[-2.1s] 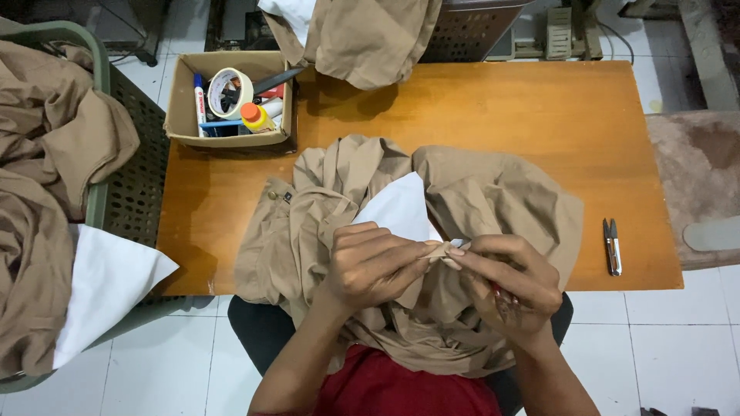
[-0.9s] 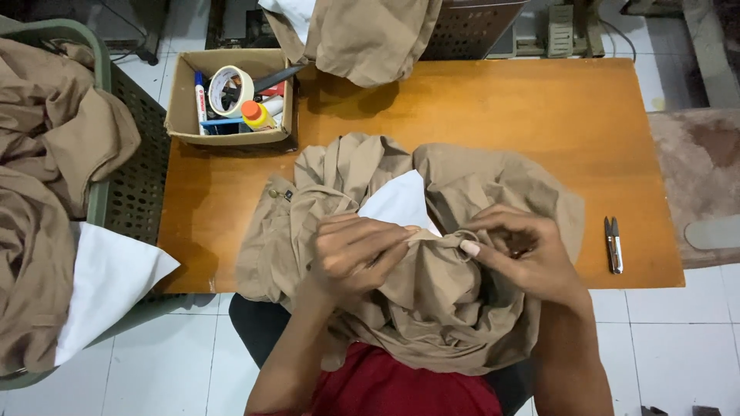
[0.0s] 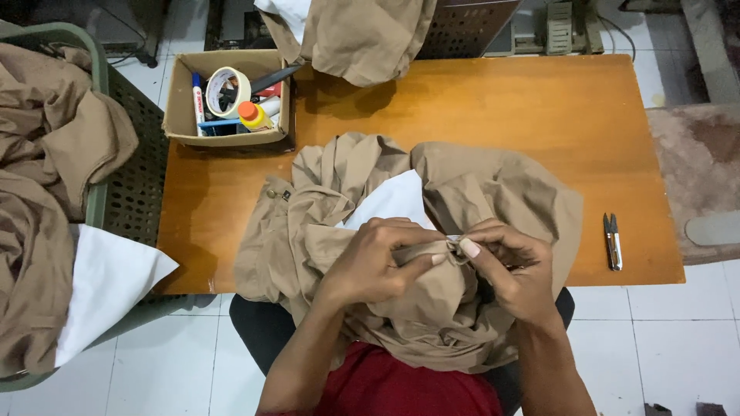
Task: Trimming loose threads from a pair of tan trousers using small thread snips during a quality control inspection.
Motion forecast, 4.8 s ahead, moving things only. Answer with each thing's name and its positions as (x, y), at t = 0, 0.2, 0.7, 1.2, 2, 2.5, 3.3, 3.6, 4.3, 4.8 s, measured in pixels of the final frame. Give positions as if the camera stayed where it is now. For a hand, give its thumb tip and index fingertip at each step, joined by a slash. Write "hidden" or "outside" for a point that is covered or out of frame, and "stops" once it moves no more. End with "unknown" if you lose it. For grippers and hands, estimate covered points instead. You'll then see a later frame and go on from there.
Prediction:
red-handled thread snips: hidden hidden hidden hidden hidden hidden (462, 250) (484, 255) (472, 261) hidden
left hand: (436, 259)/(450, 239) (430, 254)/(445, 237) (423, 250)/(436, 244) (440, 253)/(438, 245) (444, 249)/(443, 247) (445, 250)/(442, 247) (442, 246)/(441, 243) (434, 233)/(432, 225) (413, 248)/(425, 235) (385, 214)/(399, 205)
right hand: (464, 245)/(460, 241) (462, 244)/(457, 243) (458, 241)/(451, 246) (467, 235)/(452, 223) (459, 257)/(462, 238) (459, 257)/(460, 242) (472, 258)/(468, 238) (451, 256)/(463, 265) (453, 261)/(454, 256) (446, 270)/(441, 234)

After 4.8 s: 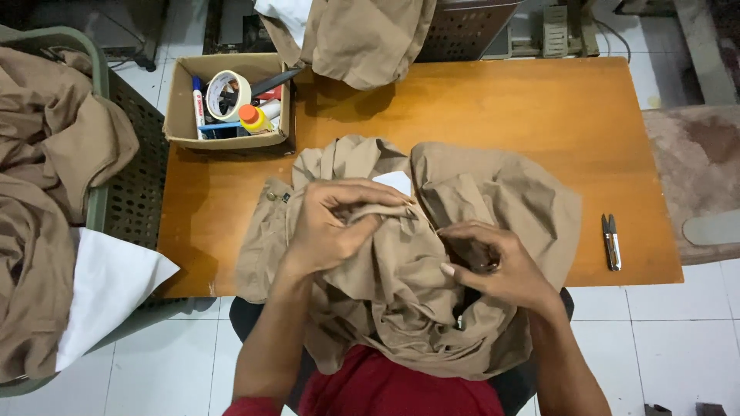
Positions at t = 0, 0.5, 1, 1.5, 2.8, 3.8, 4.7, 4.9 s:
tan trousers: (408, 257) (408, 262) (407, 258) (403, 266) (395, 268) (393, 264) (402, 261) (400, 265)
red-handled thread snips: hidden hidden hidden hidden (551, 148) (487, 143) (575, 150) (551, 158)
left hand: (385, 215)/(400, 206) (307, 183)/(312, 164) (317, 184)/(326, 169) (281, 169)/(288, 151) (496, 390)/(497, 331) (504, 391)/(522, 378) (329, 388)/(346, 363) (342, 282)/(346, 274)
right hand: (445, 270)/(440, 235) (478, 285)/(483, 271) (438, 246)/(430, 224) (487, 288)/(501, 311) (512, 136)/(532, 181) (455, 128)/(486, 163) (542, 124)/(569, 171) (509, 144)/(499, 161)

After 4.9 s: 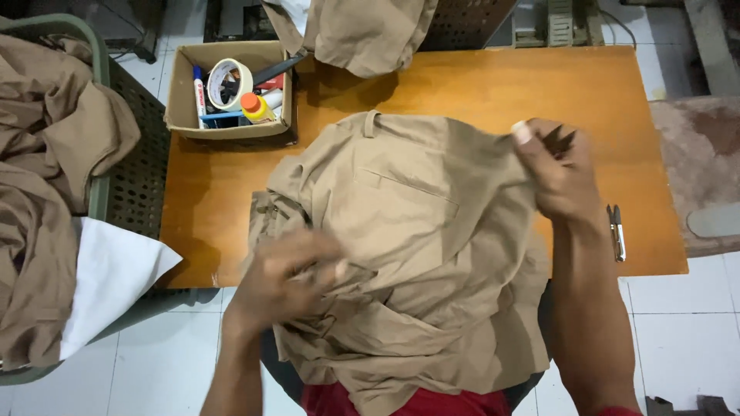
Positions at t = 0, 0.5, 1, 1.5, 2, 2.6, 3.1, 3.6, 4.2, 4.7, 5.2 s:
tan trousers: (405, 254) (395, 263) (384, 278) (389, 282) (406, 274) (389, 274) (386, 264) (385, 259) (385, 259) (385, 263) (385, 265)
red-handled thread snips: (557, 144) (504, 192) (536, 193) (573, 196) (618, 198) (520, 172) (500, 197) (481, 222) (489, 226) (484, 245) (483, 256)
left hand: (347, 270)/(350, 261) (445, 185)/(437, 190) (354, 175)/(353, 193) (343, 164)/(339, 190) (355, 177)/(353, 195) (379, 212)/(403, 151) (419, 188)/(426, 178) (406, 192)/(411, 199) (425, 218)/(430, 178) (414, 216)/(403, 174) (429, 238)/(430, 202)
right hand: (515, 130)/(505, 149) (465, 201)/(474, 207) (425, 259)/(423, 239) (434, 233)/(431, 226) (569, 174)/(545, 177) (473, 165)/(486, 199) (468, 153)/(476, 154) (440, 194)/(430, 198) (446, 197)/(439, 197) (454, 213)/(454, 210) (458, 221)/(466, 232)

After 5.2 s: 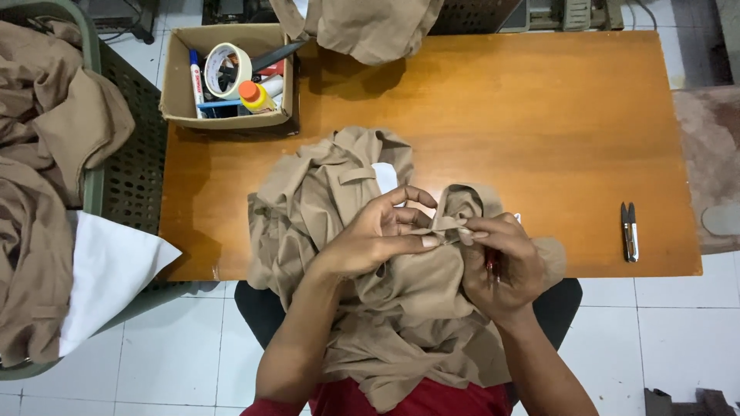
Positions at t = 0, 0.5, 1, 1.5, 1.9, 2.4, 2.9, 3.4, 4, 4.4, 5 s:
red-handled thread snips: (491, 266) hidden hidden hidden (501, 283) (512, 271) (547, 250) (543, 250) (512, 266) (520, 263) (511, 263)
left hand: (434, 244)/(437, 205) (433, 237)/(407, 198) (441, 250)/(414, 242) (443, 252)/(411, 249) (444, 240)/(412, 226) (450, 239)/(423, 204) (462, 256)/(457, 217) (466, 254)/(465, 217) (463, 252)/(453, 221) (465, 257)/(455, 224) (463, 258)/(453, 226)
right hand: (466, 227)/(474, 239) (461, 228)/(451, 226) (469, 247)/(478, 241) (480, 258)/(475, 252) (483, 246)/(475, 247) (482, 228)/(477, 227) (489, 238)/(482, 250) (494, 239)/(485, 239) (509, 270)/(514, 242) (496, 254)/(498, 247) (493, 254)/(496, 247)

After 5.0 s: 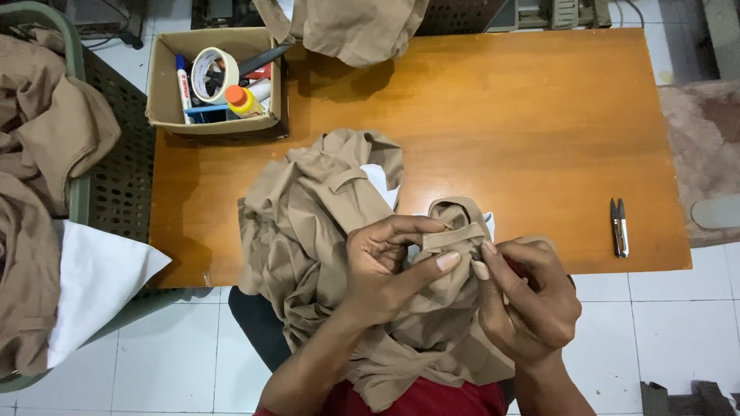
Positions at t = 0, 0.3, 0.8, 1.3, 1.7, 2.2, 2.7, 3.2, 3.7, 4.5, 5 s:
red-handled thread snips: (499, 263) (498, 261) (496, 260) (492, 255) (505, 258) (518, 258) (531, 258) (521, 235) (515, 246) (477, 250) (491, 254)
left hand: (451, 259)/(441, 228) (452, 257)/(443, 225) (454, 258)/(444, 226) (457, 259)/(445, 227) (453, 247)/(443, 218) (444, 236)/(429, 208) (451, 235)/(438, 205) (447, 236)/(433, 209) (438, 244)/(414, 223) (446, 247)/(428, 225) (443, 243)/(426, 222)
right hand: (481, 254)/(484, 248) (482, 251)/(484, 246) (485, 251)/(487, 247) (492, 257)/(498, 246) (469, 233)/(475, 235) (537, 207)/(533, 222) (485, 219)/(492, 205) (466, 210)/(460, 230) (460, 223)/(463, 232) (476, 253)/(482, 236) (472, 246)/(472, 232)

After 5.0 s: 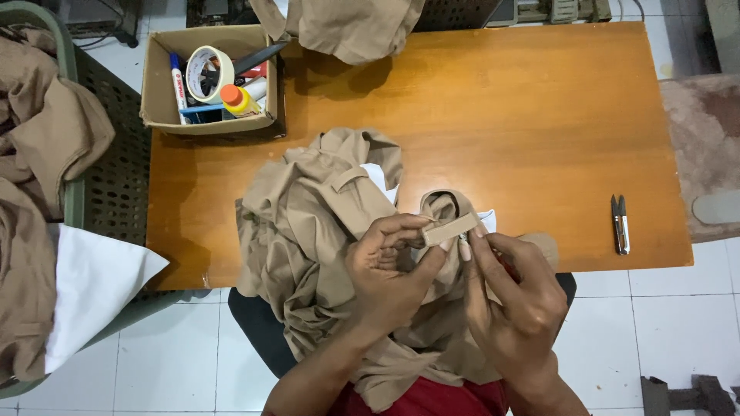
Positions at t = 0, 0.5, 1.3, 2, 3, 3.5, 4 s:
tan trousers: (376, 270) (377, 271) (379, 273) (381, 271) (385, 286) (368, 280) (376, 253)
red-handled thread snips: (491, 254) (473, 246) (480, 236) (514, 187) (483, 244) (489, 242) (680, 176)
left hand: (443, 243)/(426, 222) (442, 235)/(425, 214) (439, 226)/(421, 205) (422, 218)/(413, 190) (321, 212)/(355, 185) (247, 157)/(243, 115) (146, 112)/(112, 54)
right hand: (473, 246)/(472, 232) (471, 245)/(470, 232) (482, 234)/(483, 226) (514, 189)/(513, 179) (449, 244)/(463, 220) (452, 230)/(451, 237) (591, 174)/(605, 171)

